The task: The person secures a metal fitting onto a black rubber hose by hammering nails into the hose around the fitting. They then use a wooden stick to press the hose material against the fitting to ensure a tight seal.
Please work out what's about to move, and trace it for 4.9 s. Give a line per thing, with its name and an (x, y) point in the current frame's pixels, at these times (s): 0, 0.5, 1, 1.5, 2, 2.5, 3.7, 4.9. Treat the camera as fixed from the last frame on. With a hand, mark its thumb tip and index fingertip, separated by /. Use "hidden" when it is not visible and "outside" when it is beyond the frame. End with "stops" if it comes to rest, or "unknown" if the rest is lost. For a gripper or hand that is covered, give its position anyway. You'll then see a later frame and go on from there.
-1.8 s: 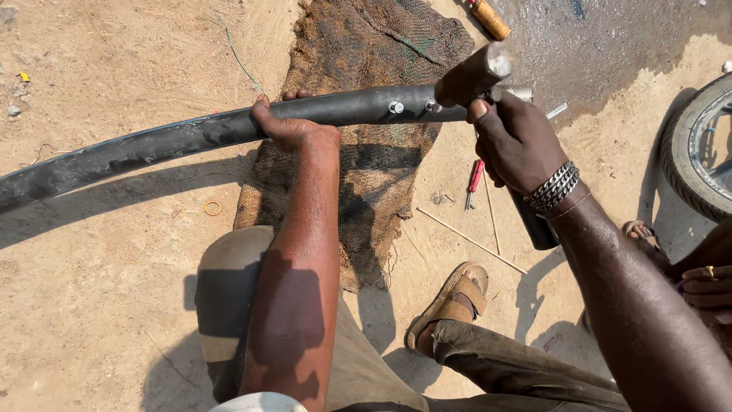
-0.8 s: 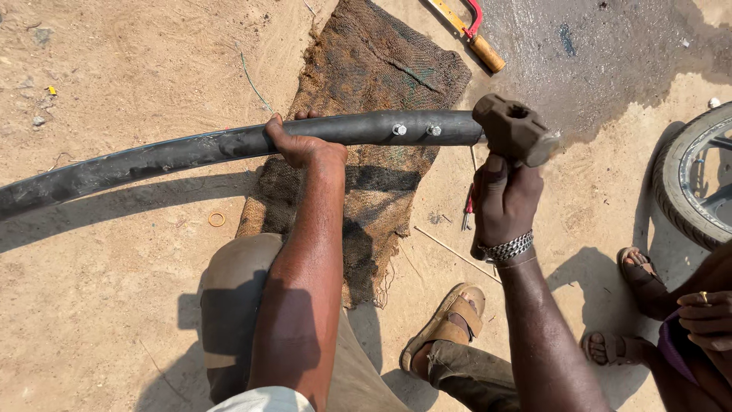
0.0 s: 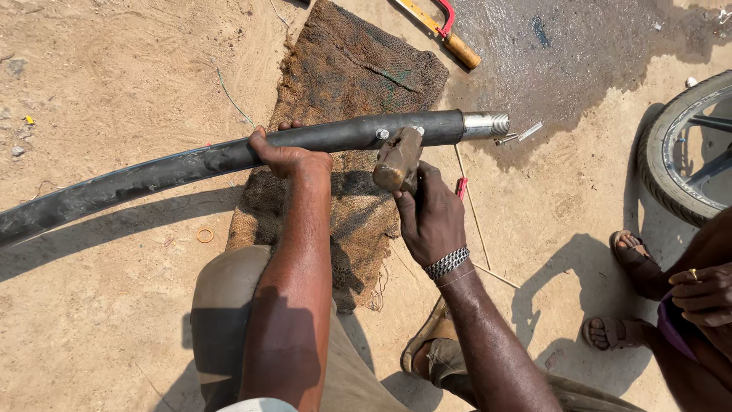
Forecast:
hammer with metal handle: (403, 172) (479, 161) (549, 151) (468, 167) (463, 185) (443, 201) (424, 182) (401, 176)
black hose with bolted metal fitting: (326, 137) (329, 137) (332, 142) (337, 137) (339, 138) (345, 152) (338, 145) (329, 148)
left hand: (258, 130)/(273, 130) (262, 131)/(275, 132) (271, 133)/(279, 138) (273, 135)/(285, 135) (275, 134)/(287, 135) (280, 132)/(291, 132) (280, 134)/(290, 135) (272, 134)/(286, 136)
right hand: (405, 185)/(418, 168) (459, 166)/(452, 160) (528, 180)/(510, 166) (460, 182)/(456, 171) (459, 187)/(450, 180) (436, 183)/(435, 187) (416, 178)/(419, 176) (398, 190)/(401, 188)

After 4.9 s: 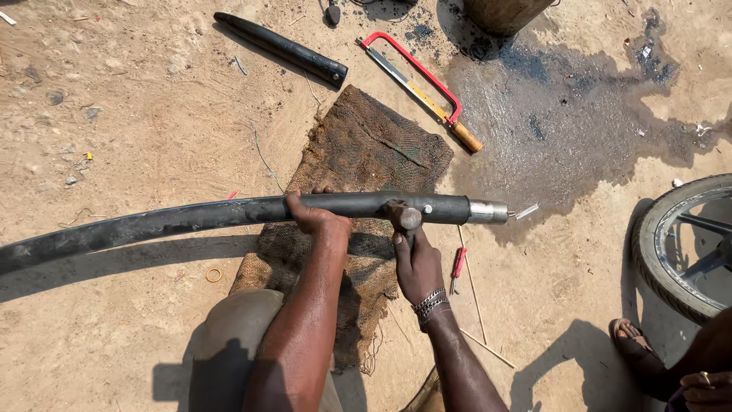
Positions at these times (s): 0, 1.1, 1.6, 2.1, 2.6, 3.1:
hammer with metal handle: (406, 235) (320, 330) stops
black hose with bolted metal fitting: (343, 206) (295, 223) (265, 224) (237, 242) (259, 243) (235, 224)
left hand: (297, 192)/(307, 194) (266, 202)/(289, 203) (261, 204)/(284, 209) (301, 215)/(297, 222) (405, 237)/(381, 206) (382, 244)/(355, 227)
right hand: (403, 244)/(406, 242) (394, 238)/(399, 228) (529, 341)/(524, 334) (490, 295)/(492, 291) (495, 278)/(496, 273) (450, 233)/(449, 225)

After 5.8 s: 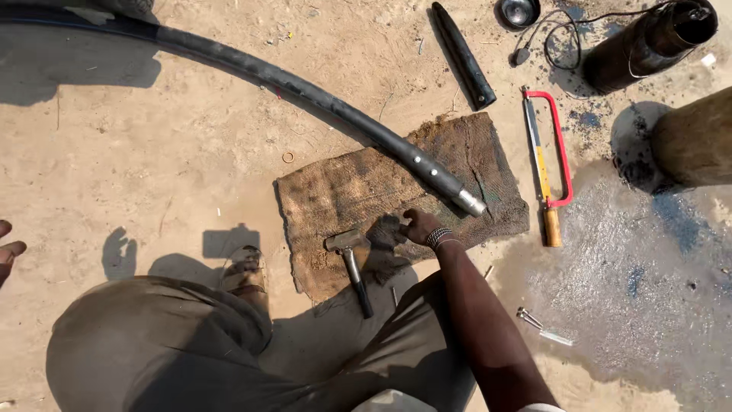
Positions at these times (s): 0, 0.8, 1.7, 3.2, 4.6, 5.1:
hammer with metal handle: (352, 265) (352, 265) (352, 265) (352, 265) (455, 290) (487, 307)
black hose with bolted metal fitting: (389, 140) (389, 140) (389, 140) (156, 56) (287, 86) (287, 86)
brown burlap sack: (400, 200) (400, 200) (430, 229) (341, 157) (435, 191) (435, 191)
left hand: (65, 220)/(30, 176) (151, 289)/(165, 247) (263, 363)/(279, 304) (269, 161)/(293, 155) (232, 268)/(236, 254) unknown
right hand: (394, 228)/(402, 213) (425, 275)/(451, 259) (447, 187)/(446, 191) (363, 188)/(371, 154) (503, 302)/(505, 277) (545, 327)/(547, 322)

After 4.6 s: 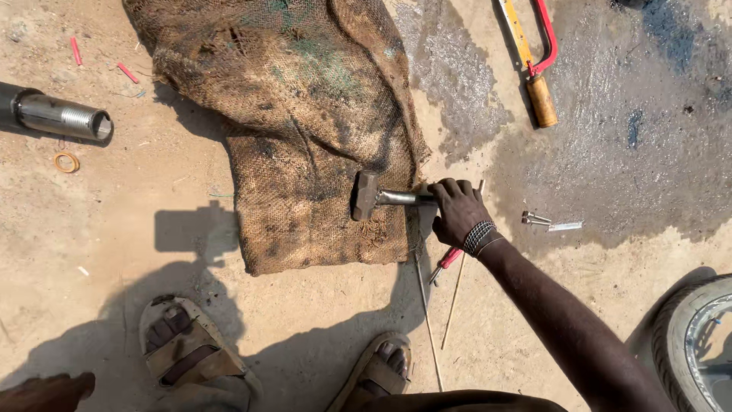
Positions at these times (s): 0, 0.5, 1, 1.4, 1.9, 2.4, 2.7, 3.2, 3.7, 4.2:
hammer with metal handle: (395, 198) (454, 201) (526, 279) (498, 282) (502, 317) stops
black hose with plain metal fitting: hidden hidden (66, 378) (24, 313) (189, 245) (199, 244) (200, 251) (208, 229) (246, 239) (263, 254)
brown burlap sack: (303, 114) (303, 114) (303, 114) (303, 114) (277, 117) (333, 108) stops
right hand: (439, 213)/(432, 182) (490, 219)/(490, 213) (520, 310)/(531, 304) (439, 293)/(442, 270) (367, 250)/(348, 228) (197, 198)/(197, 177) (171, 186)/(183, 170) (179, 171)/(188, 157) (223, 175)/(229, 166) (256, 195)/(259, 176)

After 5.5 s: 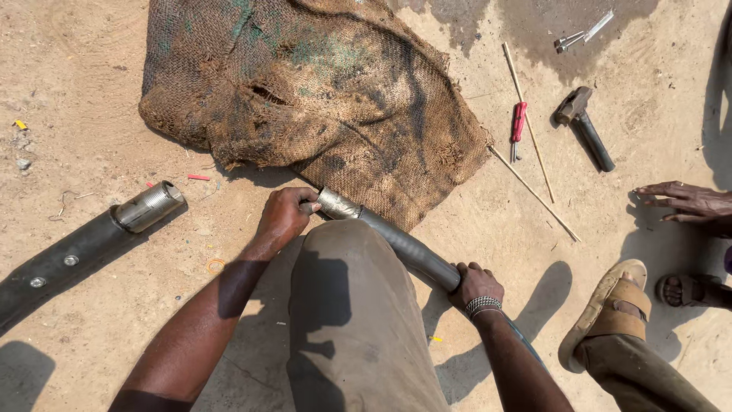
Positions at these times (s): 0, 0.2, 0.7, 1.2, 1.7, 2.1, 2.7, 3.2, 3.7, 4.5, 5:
black hose with plain metal fitting: (400, 244) (402, 248) (381, 166) (414, 183) (397, 194) (403, 189) (401, 199) (348, 187) stops
thin wooden stick: (534, 193) (534, 193) (534, 193) (534, 193) (534, 193) (534, 193) (534, 193) (534, 193) (544, 190) (529, 144) (545, 152)
left hand: (320, 204)/(317, 198) (326, 201)/(324, 196) (312, 106)/(312, 97) (312, 109)/(318, 91) (298, 112)/(327, 82) (301, 111)/(329, 82) (326, 122)/(325, 84) (316, 111)/(299, 79) (454, 154)/(457, 139) (507, 124)/(508, 121) (512, 142)/(494, 125)
right hand: (450, 295)/(455, 272) (455, 305)/(461, 278) (452, 244)/(463, 219) (473, 252)/(479, 230) (458, 259)/(465, 229) (454, 252)/(459, 223) (455, 264)/(465, 227) (549, 188)/(547, 171) (535, 202)/(538, 198) (556, 179)/(541, 175) (553, 199)/(554, 193)

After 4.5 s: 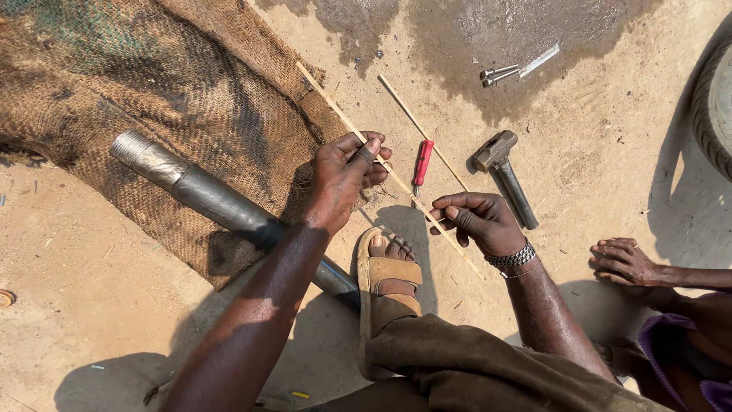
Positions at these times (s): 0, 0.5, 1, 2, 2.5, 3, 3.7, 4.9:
thin wooden stick: (391, 172) (459, 173) (423, 161) (309, 125) stops
thin wooden stick: (426, 136) (426, 136) (436, 142) (92, 154) (122, 148) (134, 153) (115, 139) (134, 136)
left hand: (376, 145)/(382, 141) (386, 168)/(375, 145) (368, 181)/(361, 160) (48, 149)/(46, 130) (89, 112)/(95, 110) (93, 119)/(101, 115) (87, 114)/(84, 110) unknown
right hand: (450, 211)/(437, 204) (474, 228)/(477, 220) (461, 174)/(458, 160) (141, 154)/(134, 151) (193, 175)/(192, 173) (214, 183)/(215, 180) (225, 186)/(224, 181) (258, 200)/(256, 201)

